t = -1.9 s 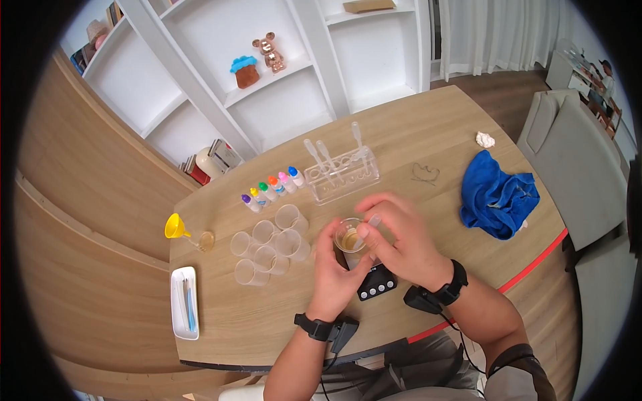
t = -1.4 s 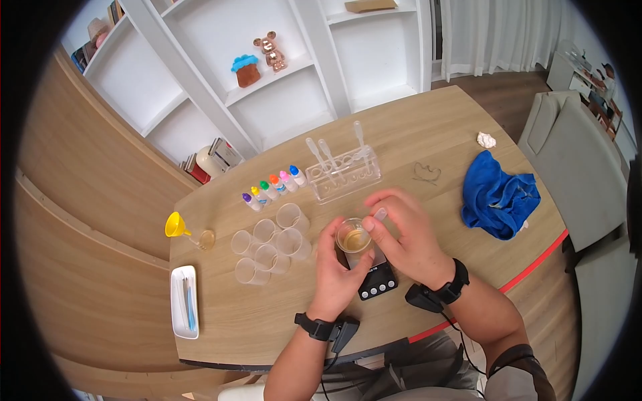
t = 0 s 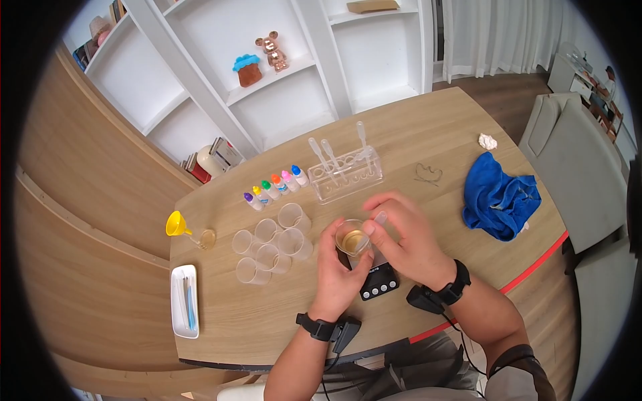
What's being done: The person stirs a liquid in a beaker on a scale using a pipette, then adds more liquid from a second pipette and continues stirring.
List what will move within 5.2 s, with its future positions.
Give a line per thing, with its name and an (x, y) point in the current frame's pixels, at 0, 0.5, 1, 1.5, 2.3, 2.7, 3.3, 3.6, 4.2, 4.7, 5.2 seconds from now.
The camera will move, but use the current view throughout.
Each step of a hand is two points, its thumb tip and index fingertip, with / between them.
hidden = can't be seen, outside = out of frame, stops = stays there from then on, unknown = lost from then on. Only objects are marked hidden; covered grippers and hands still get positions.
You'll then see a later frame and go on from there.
clear plastic pipette: (370, 227) (371, 225) (363, 233) (346, 241) (359, 223) (361, 211) (363, 225) (361, 227) (362, 223) (359, 225) (348, 228)
left hand: (370, 255)/(341, 218) (372, 253)/(346, 220) (375, 252)/(350, 221) (376, 248)/(352, 222) (378, 256)/(352, 229) stops
right hand: (366, 229)/(373, 222) (367, 227)/(373, 220) (359, 233)/(365, 225) (346, 238)/(353, 225) (357, 222)/(365, 209) (350, 213)/(360, 208) (357, 222)/(364, 211) (359, 225)/(367, 217) (355, 219)/(365, 213) (349, 222)/(357, 214) (341, 224)/(350, 215)

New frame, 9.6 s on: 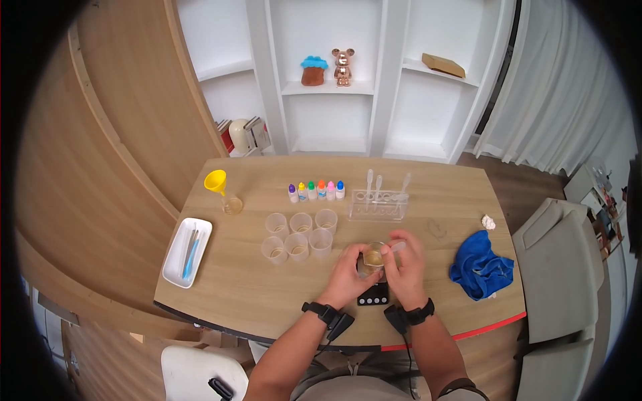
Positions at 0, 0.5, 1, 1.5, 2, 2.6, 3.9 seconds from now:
left hand: (380, 272)/(369, 249) (378, 273)/(370, 247) (379, 272)/(369, 248) (377, 271)/(367, 247) (378, 273)/(366, 245) (375, 308)/(361, 249) (371, 285)/(353, 245)
right hand: (385, 249)/(389, 245) (386, 247)/(390, 247) (380, 252)/(387, 245) (375, 260)/(384, 241) (369, 269)/(381, 240) (369, 269)/(383, 240) (371, 266)/(383, 233)

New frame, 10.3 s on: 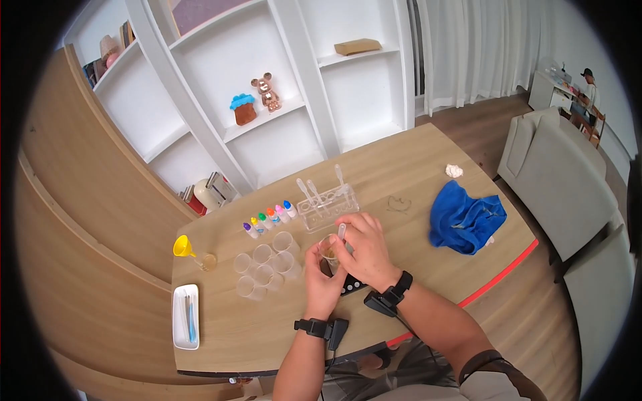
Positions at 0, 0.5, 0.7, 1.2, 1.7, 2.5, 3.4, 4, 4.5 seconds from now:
right hand: (332, 240)/(340, 235) (333, 239)/(340, 237) (333, 240)/(341, 239) (333, 243)/(342, 237) (334, 259)/(341, 228) (339, 255)/(344, 239) (339, 245)/(345, 244) stops

